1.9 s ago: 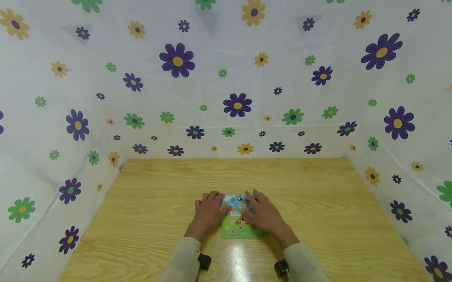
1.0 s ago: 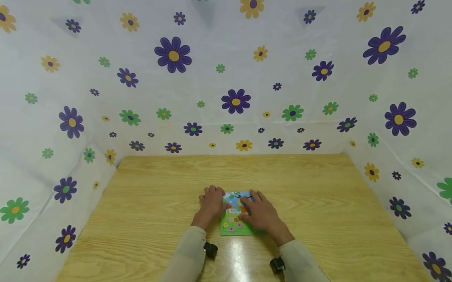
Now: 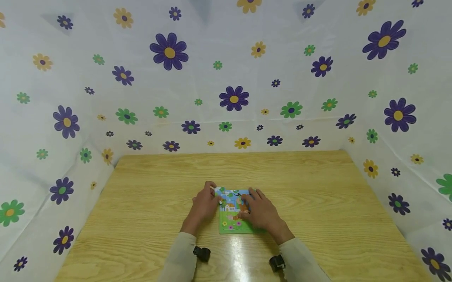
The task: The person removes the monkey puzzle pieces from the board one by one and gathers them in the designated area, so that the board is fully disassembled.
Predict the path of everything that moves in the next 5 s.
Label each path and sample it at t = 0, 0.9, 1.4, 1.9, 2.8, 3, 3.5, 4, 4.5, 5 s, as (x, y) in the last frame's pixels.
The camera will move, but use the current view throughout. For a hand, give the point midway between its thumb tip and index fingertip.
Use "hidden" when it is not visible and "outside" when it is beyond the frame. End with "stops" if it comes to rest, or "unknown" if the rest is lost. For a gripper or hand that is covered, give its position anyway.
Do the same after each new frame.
sky and leaves corner puzzle piece: (222, 193) (191, 193) (182, 194) stops
left hand: (220, 189) (191, 189) (182, 190) (180, 191) (218, 194) (224, 195) (233, 198) (236, 197) (236, 198) (238, 194)

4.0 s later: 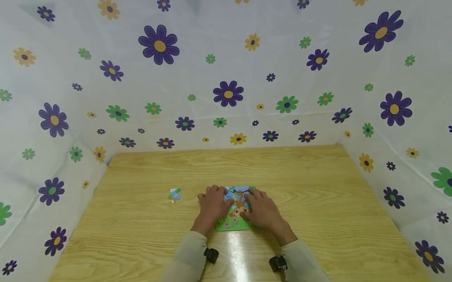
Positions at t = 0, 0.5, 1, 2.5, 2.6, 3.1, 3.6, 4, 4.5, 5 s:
branch and monkey body puzzle piece: (235, 191) (235, 191) (235, 192) (206, 191) (204, 191) (197, 193) (192, 193) stops
left hand: (232, 194) (232, 195) (233, 191) (205, 189) (203, 189) (196, 190) (190, 190) (191, 189) (215, 192) (236, 195)
right hand: (243, 202) (244, 203) (244, 205) (244, 206) (244, 206) (244, 205) (245, 205) (245, 205) (246, 204) (253, 201)

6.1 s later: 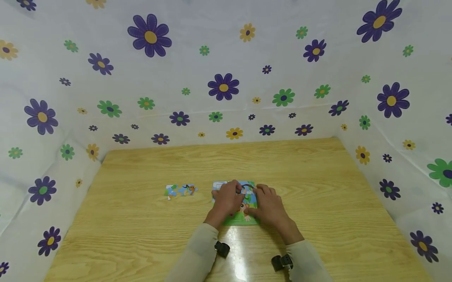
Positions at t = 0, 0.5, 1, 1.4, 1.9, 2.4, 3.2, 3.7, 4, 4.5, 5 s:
curved branch corner puzzle piece: (248, 188) (247, 188) (232, 187) (218, 186) (209, 187) (207, 188) stops
left hand: (244, 191) (244, 185) (231, 183) (218, 182) (208, 183) (205, 184) (220, 195) (221, 199) (222, 199) (222, 200) (217, 198)
right hand: (249, 198) (250, 198) (249, 197) (249, 197) (250, 197) (250, 198) (249, 197) (243, 203) stops

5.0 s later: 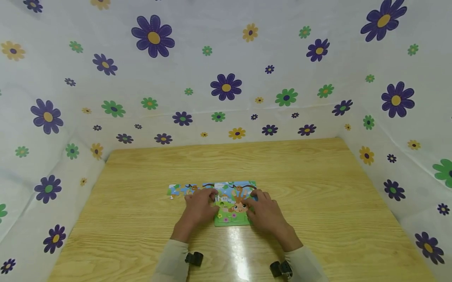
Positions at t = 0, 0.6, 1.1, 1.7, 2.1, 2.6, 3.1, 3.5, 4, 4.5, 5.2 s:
house picture puzzle piece: (221, 198) (201, 197) (191, 199) (172, 202) stops
left hand: (219, 198) (198, 194) (190, 194) (171, 197) (169, 198) (190, 195) (211, 197) (226, 199) (237, 198) stops

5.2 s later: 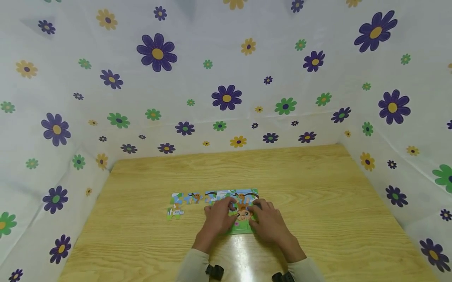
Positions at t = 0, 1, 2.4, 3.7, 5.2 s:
monkey face puzzle piece: (234, 208) (205, 212) hidden (192, 210) (192, 210)
left hand: (238, 206) (206, 210) (210, 208) (250, 204) (250, 207)

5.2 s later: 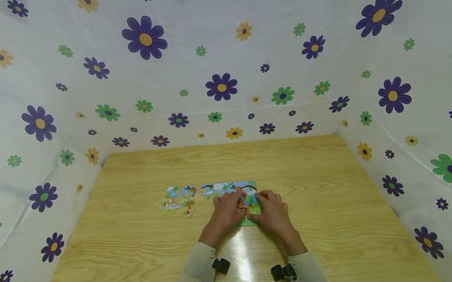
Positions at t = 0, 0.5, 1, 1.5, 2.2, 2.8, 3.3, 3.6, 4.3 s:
monkey ear and bush puzzle piece: (246, 204) (234, 204) (213, 205) (207, 204) (206, 204) hidden hidden hidden hidden
left hand: (247, 200) (237, 199) (216, 202) (205, 202) (210, 204) (222, 212) (223, 212) (223, 212) (219, 214)
right hand: (252, 201) (252, 201) (252, 201) (252, 202) (252, 201) (245, 210) (242, 213) stops

